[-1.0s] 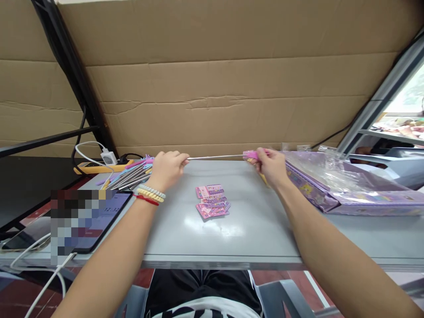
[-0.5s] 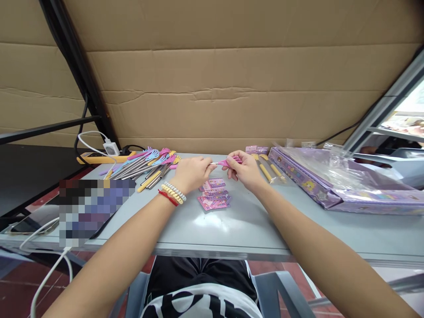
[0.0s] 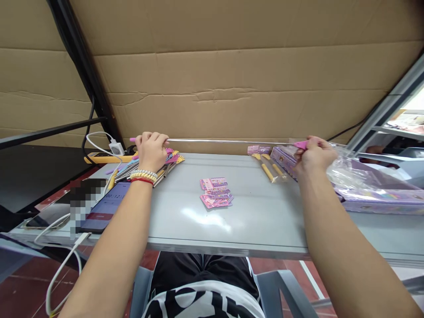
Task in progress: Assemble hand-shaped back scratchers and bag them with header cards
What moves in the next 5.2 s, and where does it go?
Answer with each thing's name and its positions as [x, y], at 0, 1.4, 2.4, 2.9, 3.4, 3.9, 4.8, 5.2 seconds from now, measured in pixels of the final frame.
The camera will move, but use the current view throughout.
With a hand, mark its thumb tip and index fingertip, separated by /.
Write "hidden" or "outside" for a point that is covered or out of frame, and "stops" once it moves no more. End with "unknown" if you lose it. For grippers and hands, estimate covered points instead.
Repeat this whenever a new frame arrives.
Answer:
pink telescopic back scratcher: [220, 141] [215, 161] [226, 142] [228, 151] [212, 155] [217, 154] [225, 147] [219, 150]
left hand: [162, 143]/[168, 142] [209, 161]/[206, 162] [159, 140]/[162, 141] [163, 150]/[166, 150] [197, 158]/[195, 163] [208, 156]/[209, 157] [161, 146]/[164, 148] [191, 153]/[188, 157]
right hand: [312, 140]/[311, 139] [244, 147]/[246, 154] [336, 144]/[329, 142] [337, 151]/[329, 149] [248, 142]/[243, 157] [241, 142]/[235, 155] [333, 147]/[327, 149] [282, 135]/[271, 149]

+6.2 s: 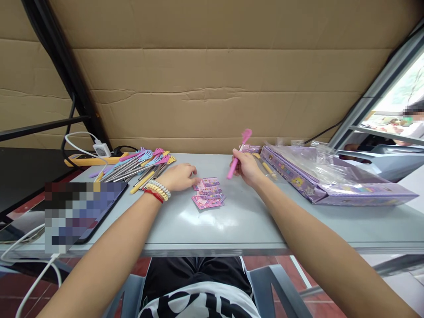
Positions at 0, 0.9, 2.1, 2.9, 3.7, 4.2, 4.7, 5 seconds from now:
pink telescopic back scratcher: [238, 154] [240, 179] [240, 179] [238, 177] [220, 161] [218, 169] [219, 164] [216, 166]
clear plastic sleeve bag: hidden hidden [179, 130] [144, 119] [138, 124] [140, 112] [138, 124] [146, 124]
left hand: [200, 178]/[196, 176] [200, 183]/[196, 180] [200, 153]/[183, 149] [189, 151]/[182, 152] [183, 146]/[175, 150] [190, 150]/[184, 149] [187, 147]/[181, 151] [194, 151]/[188, 153]
right hand: [231, 149]/[234, 161] [257, 153]/[273, 142] [217, 170]/[218, 161] [232, 177]/[241, 179] [223, 166]/[225, 172] [219, 171]/[223, 180] [221, 169]/[224, 169] [218, 172]/[223, 172]

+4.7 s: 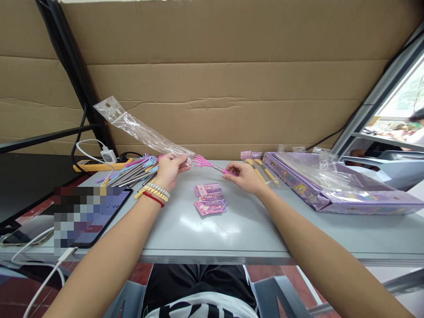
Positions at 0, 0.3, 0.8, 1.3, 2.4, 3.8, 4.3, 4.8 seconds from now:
pink telescopic back scratcher: [221, 170] [218, 172] [212, 168] [197, 160] [201, 155] [202, 154] [197, 155] [197, 152]
clear plastic sleeve bag: [144, 133] [152, 132] [167, 133] [160, 136] [196, 152] [199, 147] [193, 150] [194, 150]
left hand: [190, 154]/[184, 157] [197, 158]/[191, 159] [208, 162]/[202, 163] [197, 151]/[195, 157] [217, 172]/[213, 174] [215, 170]/[211, 176] [214, 167]/[209, 168] [216, 170]/[210, 172]
right hand: [223, 175]/[226, 175] [220, 178]/[225, 178] [213, 178]/[216, 176] [213, 175]/[215, 182] [212, 178]/[217, 177] [209, 186]/[216, 187] [213, 182]/[214, 184] [214, 180]/[218, 186]

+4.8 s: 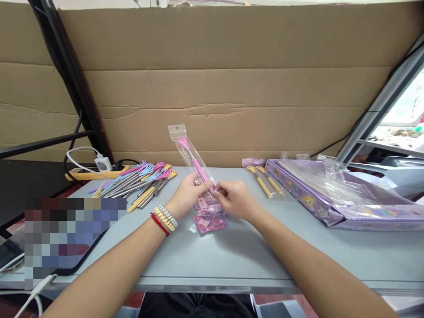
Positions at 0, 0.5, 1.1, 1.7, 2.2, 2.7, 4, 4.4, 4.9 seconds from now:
pink telescopic back scratcher: [196, 163] [197, 160] [231, 163] [237, 168] [238, 170] [236, 171] [234, 173] [237, 171] [249, 166]
clear plastic sleeve bag: [193, 159] [196, 156] [236, 155] [247, 159] [254, 159] [242, 165] [238, 168] [242, 165] [254, 163]
left hand: [217, 182]/[211, 183] [213, 179]/[208, 179] [221, 197]/[216, 192] [218, 195]/[209, 205] [221, 200]/[211, 206] [223, 198]/[209, 210] [220, 202]/[207, 209] [221, 200]/[211, 205] [201, 190]/[200, 184]
right hand: [214, 192]/[219, 198] [216, 188]/[219, 192] [217, 176]/[224, 185] [217, 181]/[222, 190] [220, 182]/[220, 186] [220, 181]/[226, 188] [218, 183]/[221, 189] [220, 182]/[222, 188] [230, 172]/[233, 178]

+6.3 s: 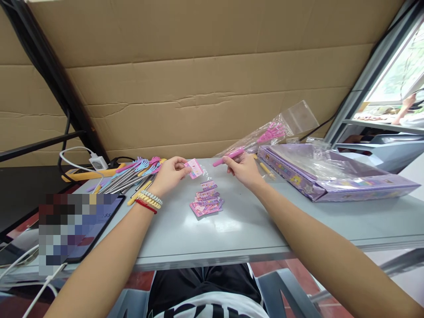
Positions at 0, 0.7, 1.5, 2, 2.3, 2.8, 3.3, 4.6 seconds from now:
pink telescopic back scratcher: [245, 148] [240, 150] [243, 149] [233, 154] [227, 157] [220, 160] [186, 155] [196, 166]
clear plastic sleeve bag: [262, 137] [250, 144] [249, 145] [237, 150] [232, 150] [227, 147] [188, 149] [199, 160]
pink header card: [193, 168] [200, 172] [182, 183] hidden hidden hidden [186, 188] [191, 190]
left hand: [194, 169]/[189, 166] [201, 171]/[195, 167] [178, 182]/[179, 183] [204, 186]/[205, 172] [210, 189]/[210, 185] [211, 190]/[212, 187] [191, 177]/[180, 179] [199, 182]/[189, 182]
right hand: [221, 156]/[223, 165] [222, 156]/[224, 164] [225, 154]/[229, 162] [218, 162]/[220, 169] [210, 171]/[215, 177] [203, 177]/[208, 184] [197, 195]/[197, 188] [193, 199]/[203, 192]

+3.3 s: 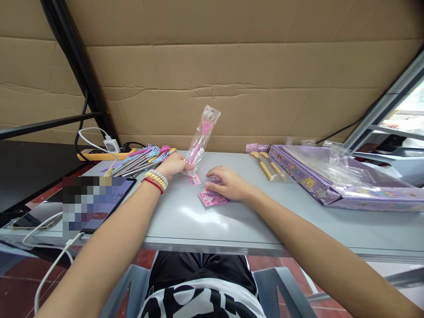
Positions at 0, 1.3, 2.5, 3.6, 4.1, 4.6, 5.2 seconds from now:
pink telescopic back scratcher: [198, 146] [208, 157] [214, 151] [214, 158] [214, 160] [213, 159] [215, 162]
clear plastic sleeve bag: [201, 140] [211, 152] [221, 147] [219, 156] [221, 157] stops
pink header card: [195, 178] [199, 181] [225, 159] [263, 144] [253, 147] [248, 148] [247, 151]
left hand: [201, 168]/[190, 168] [209, 173]/[199, 172] [195, 166]/[194, 169] [193, 169]/[192, 171] [195, 171]/[191, 173] [195, 171]/[189, 173] [194, 172]/[188, 175]
right hand: [206, 186]/[205, 180] [201, 189]/[210, 184] [222, 161]/[225, 166] [259, 145]/[264, 145] [248, 150]/[260, 142] [249, 149]/[248, 148] [247, 151]/[247, 149]

